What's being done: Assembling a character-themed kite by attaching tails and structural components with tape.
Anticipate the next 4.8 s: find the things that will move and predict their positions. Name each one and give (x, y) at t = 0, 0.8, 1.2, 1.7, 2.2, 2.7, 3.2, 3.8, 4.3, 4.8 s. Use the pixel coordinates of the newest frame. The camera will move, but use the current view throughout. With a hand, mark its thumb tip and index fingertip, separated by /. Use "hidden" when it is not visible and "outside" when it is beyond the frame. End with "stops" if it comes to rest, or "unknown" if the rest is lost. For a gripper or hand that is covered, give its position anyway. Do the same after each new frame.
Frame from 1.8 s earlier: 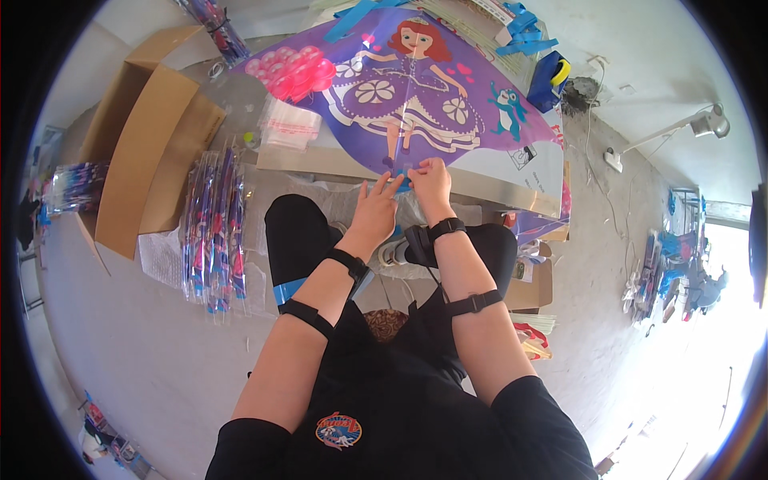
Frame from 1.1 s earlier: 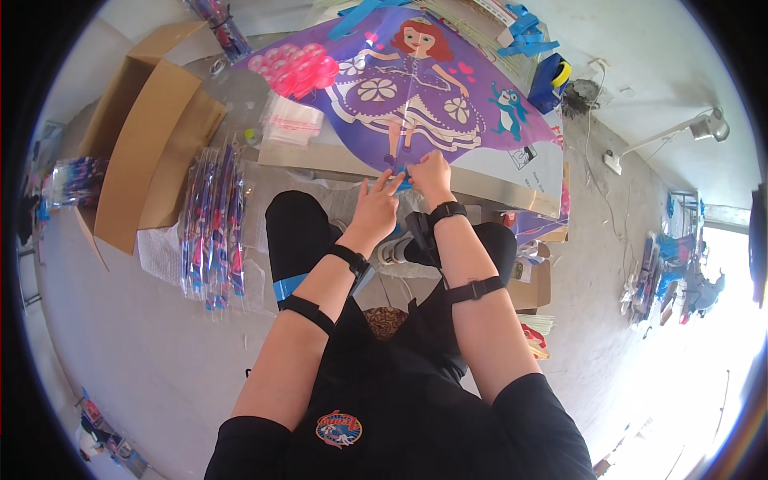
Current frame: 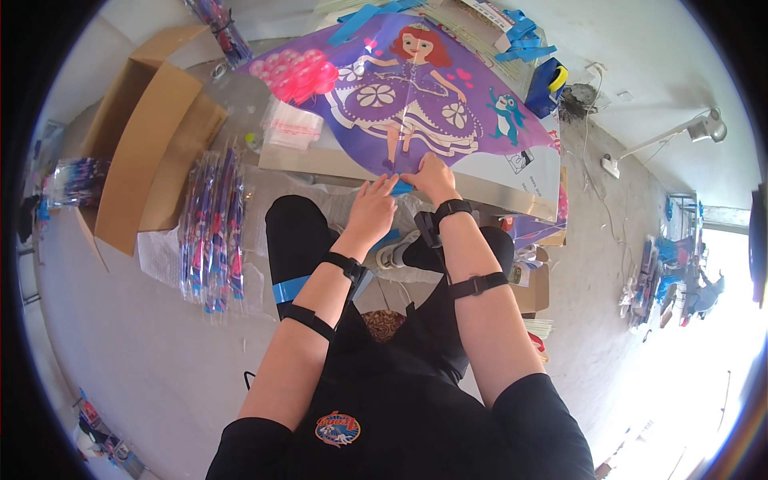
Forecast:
long blue ribbon tail: (289, 289) (382, 208) (380, 217) (376, 209) (377, 208) (376, 208) (376, 207) (375, 208) (371, 207) (363, 216)
left hand: (393, 207)/(387, 208) (383, 168)/(368, 173) (385, 172)/(371, 174) (369, 199)/(377, 180) (369, 201)/(377, 180) (368, 201)/(380, 180) (368, 202)/(379, 180) (368, 203)/(378, 180) (363, 206)/(374, 183) (357, 215)/(371, 189)
right hand: (402, 177)/(424, 170) (390, 200)/(390, 184) (386, 205)/(386, 181) (385, 209)/(385, 183) (386, 208)/(388, 180) (384, 208)/(387, 179) (383, 209)/(387, 180) (382, 210)/(386, 181) (405, 189)/(411, 171) (546, 104)/(546, 108)

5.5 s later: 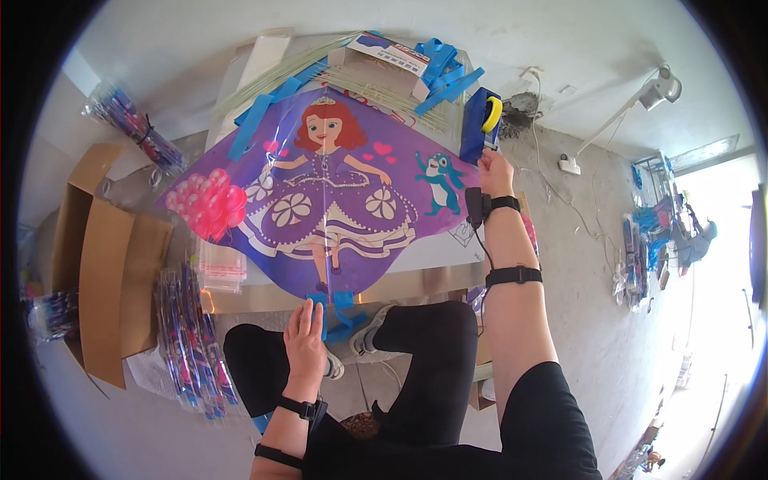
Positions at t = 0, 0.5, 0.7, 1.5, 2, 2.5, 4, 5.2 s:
long blue ribbon tail: (323, 324) (329, 327) (333, 331) (332, 326) (273, 412) (278, 409) (321, 336) (321, 336)
piece of clear tape: (487, 149) (415, 198) (342, 269) (328, 275) (331, 276) (331, 276) hidden hidden
left hand: (314, 335)/(319, 307) (320, 326)/(322, 299) (322, 325)/(325, 298) (325, 321)/(326, 295) (323, 323)/(325, 295) (327, 318)/(329, 291) (329, 306)/(322, 283) unknown
right hand: (485, 148)/(487, 149) (415, 201)/(413, 197) (347, 270)/(344, 265) (326, 275)/(337, 267) (331, 271)/(341, 263) (327, 269)/(333, 275) (354, 271)/(359, 258) (341, 308)/(348, 275)

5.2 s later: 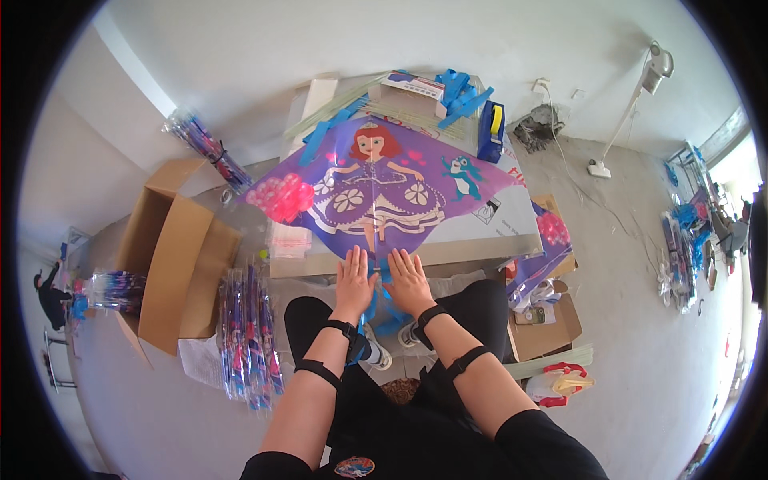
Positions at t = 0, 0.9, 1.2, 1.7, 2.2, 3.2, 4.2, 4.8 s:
black steel thermos: hidden hidden hidden (269, 255) (269, 255) (283, 267) (313, 420) (446, 442)
round black thermos lid: hidden hidden hidden (273, 252) (273, 252) hidden (287, 407) (431, 437)
right hand: (385, 285)/(390, 255) (439, 170)/(446, 153) (437, 145)/(440, 131) (382, 228)/(385, 209) (398, 233)/(404, 218) (401, 241)/(404, 228) (337, 405)/(301, 346) (427, 445)/(394, 407)

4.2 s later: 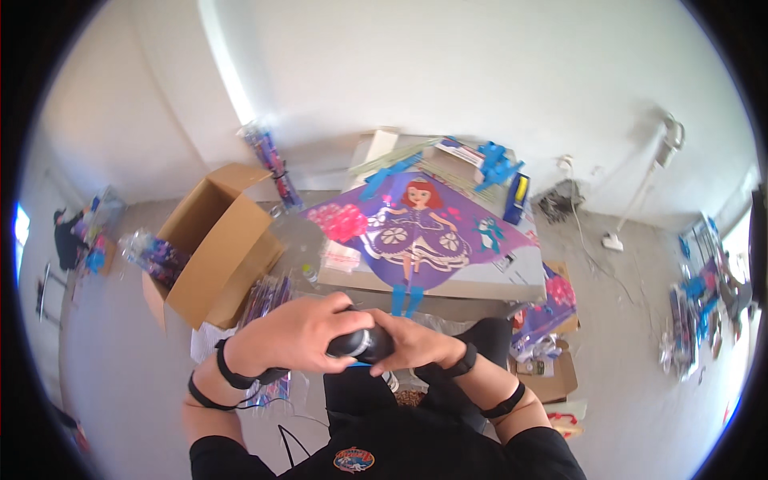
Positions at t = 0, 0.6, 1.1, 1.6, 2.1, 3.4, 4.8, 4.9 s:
black steel thermos: (373, 344) (459, 385) (438, 342) (431, 335) (417, 344) (432, 344) (422, 333) (421, 332)
round black thermos lid: (349, 342) (450, 376) (440, 349) (431, 325) (414, 336) (327, 309) (329, 322) (330, 322)
left hand: (348, 361)/(363, 327) (450, 397)/(468, 379) (454, 335)/(442, 308) (430, 346)/(464, 308) (416, 350)/(439, 305) (317, 298)/(341, 305) (316, 311)/(341, 316) unknown
right hand: (372, 369)/(357, 318) (437, 409)/(420, 368) (410, 346)/(428, 313) (404, 347)/(427, 311) (400, 362)/(419, 324) (405, 366)/(436, 316) (401, 358)/(434, 310) (403, 356)/(434, 309)

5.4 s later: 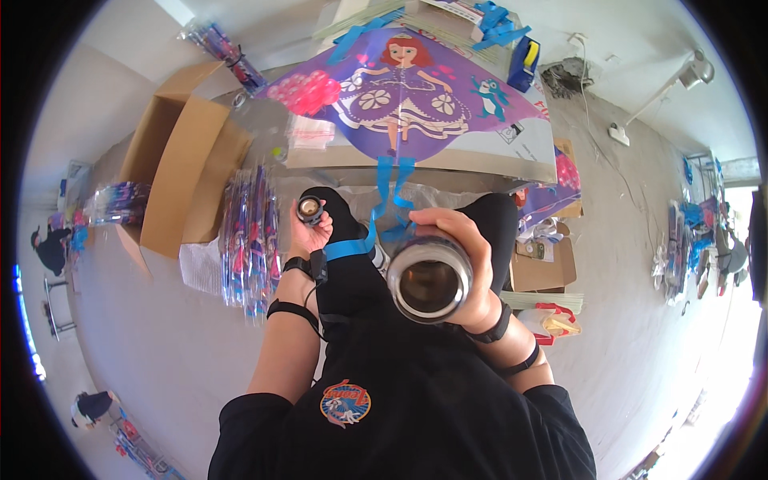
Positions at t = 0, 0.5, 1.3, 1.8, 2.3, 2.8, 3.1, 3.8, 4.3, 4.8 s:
black steel thermos: (430, 274) (442, 278) (445, 278) (499, 393) (494, 459) outside hidden hidden hidden hidden
right hand: (396, 276)/(443, 221) (403, 289)/(454, 232) (395, 296)/(447, 218) (421, 361)/(525, 311) (420, 442)/(523, 463) unknown

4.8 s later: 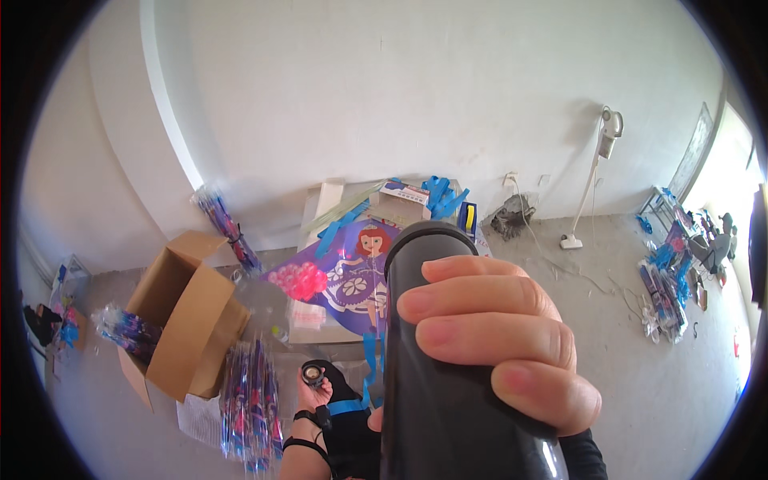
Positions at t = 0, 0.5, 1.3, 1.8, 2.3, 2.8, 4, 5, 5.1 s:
black steel thermos: (462, 362) (415, 390) (427, 397) (438, 389) (445, 389) (441, 390) (486, 384) (412, 382) (411, 387)
right hand: (437, 394)/(482, 368) (385, 398)/(403, 361) (401, 423)/(425, 364) (410, 404)/(436, 348) (412, 397)/(436, 356) (388, 414)/(454, 379) (437, 433)/(529, 415) (381, 383)/(406, 348) (380, 389)/(401, 345)

